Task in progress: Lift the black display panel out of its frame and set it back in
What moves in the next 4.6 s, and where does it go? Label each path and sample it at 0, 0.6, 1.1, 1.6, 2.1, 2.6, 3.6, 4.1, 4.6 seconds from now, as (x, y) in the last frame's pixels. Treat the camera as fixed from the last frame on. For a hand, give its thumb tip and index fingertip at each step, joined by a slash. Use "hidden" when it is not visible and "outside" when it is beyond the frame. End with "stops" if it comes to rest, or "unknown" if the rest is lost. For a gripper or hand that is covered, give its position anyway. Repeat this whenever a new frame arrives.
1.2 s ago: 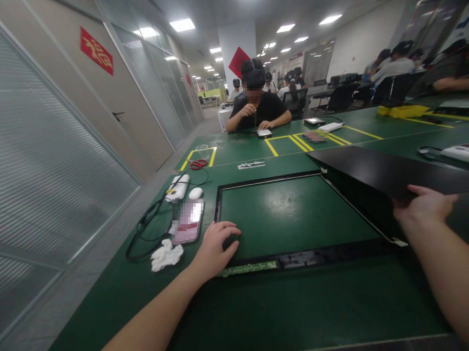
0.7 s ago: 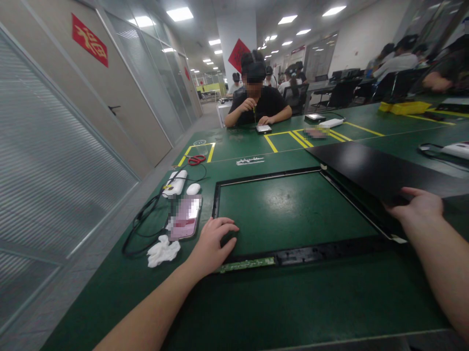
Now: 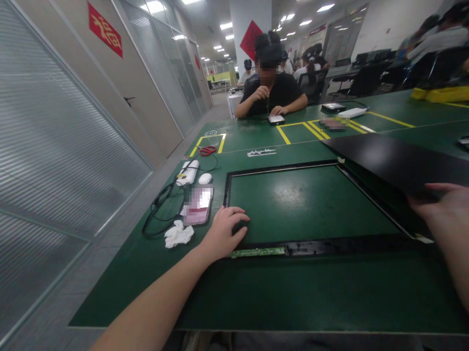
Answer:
black display panel: (403, 165) (387, 160) (318, 177) (287, 185) (293, 194) (297, 195) (298, 202) stops
left hand: (244, 228)/(250, 223) (241, 221)/(244, 208) (220, 201)/(226, 190) (216, 203)/(217, 180) (227, 211)/(222, 189) (232, 215)/(224, 192) (237, 214)/(229, 197) (241, 215)/(231, 197) (241, 216)/(234, 196)
right hand: (432, 187)/(437, 182) (455, 171)/(459, 175) (435, 173)/(397, 159) (386, 185)/(371, 178) (390, 181)/(380, 178) unknown

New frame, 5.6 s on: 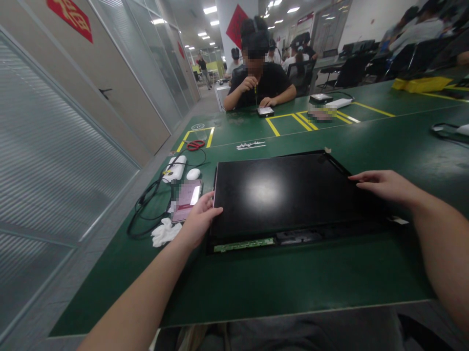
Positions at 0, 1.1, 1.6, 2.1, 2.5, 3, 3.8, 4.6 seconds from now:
left hand: (226, 210)/(222, 193) (224, 215)/(222, 201) (224, 215)/(223, 201) (222, 210)/(220, 193) (236, 235)/(234, 203) (234, 240)/(234, 206) (231, 240)/(238, 210) (231, 242)/(236, 210)

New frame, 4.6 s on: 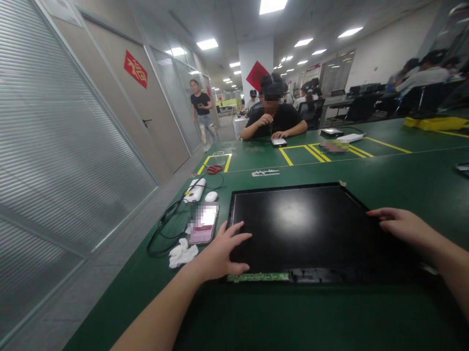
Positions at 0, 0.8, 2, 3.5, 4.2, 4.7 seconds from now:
left hand: (245, 272)/(251, 237) (245, 263)/(244, 230) (228, 239)/(236, 226) (233, 225)/(227, 215) (240, 223)/(237, 215) (239, 221)/(237, 213)
right hand: (385, 228)/(368, 215) (382, 225)/(369, 216) (387, 219)/(377, 215) stops

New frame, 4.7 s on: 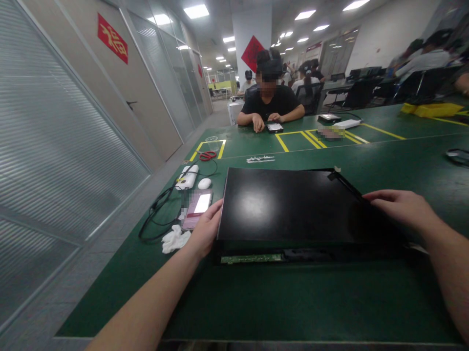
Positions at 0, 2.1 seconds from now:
left hand: (232, 207)/(231, 199) (232, 216)/(232, 191)

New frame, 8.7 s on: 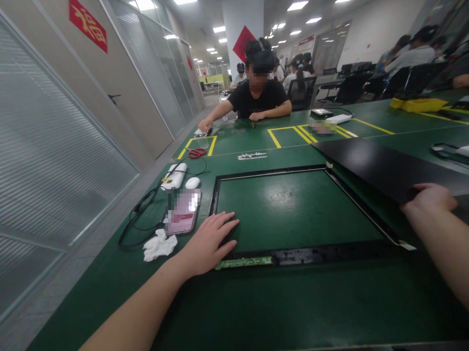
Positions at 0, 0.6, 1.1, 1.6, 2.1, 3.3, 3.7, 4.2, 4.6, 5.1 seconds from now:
black display panel: (392, 168) (377, 162) (316, 178) (277, 194) (281, 201) (282, 203) stops
left hand: (235, 242)/(241, 222) (232, 235)/(238, 215) (202, 202)/(217, 196) (207, 213)/(211, 189) (216, 218)/(210, 199) (222, 220)/(214, 202) stops
right hand: (414, 188)/(433, 186) (438, 176)/(441, 182) (411, 178)/(408, 178) (368, 190)/(354, 183) (370, 190)/(362, 181) (362, 194)/(355, 188) (364, 194)/(355, 189) (363, 195)/(354, 190) (362, 195)/(354, 190) (372, 190)/(362, 187)

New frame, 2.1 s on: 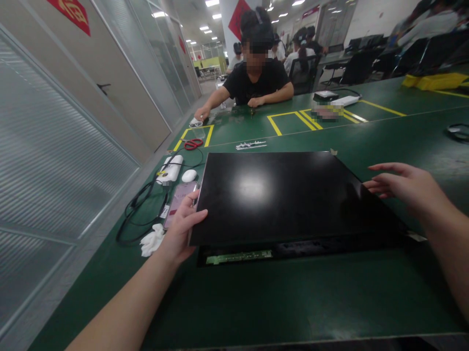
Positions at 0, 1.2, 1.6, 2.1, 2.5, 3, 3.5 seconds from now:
left hand: (211, 213)/(205, 193) (218, 214)/(210, 195) (220, 215)/(213, 197) stops
right hand: (377, 178)/(369, 169) (368, 183)/(361, 177) (370, 183)/(361, 177) (369, 183)/(360, 179) (369, 183)/(360, 179) (380, 178)/(369, 176) (366, 189)/(357, 184)

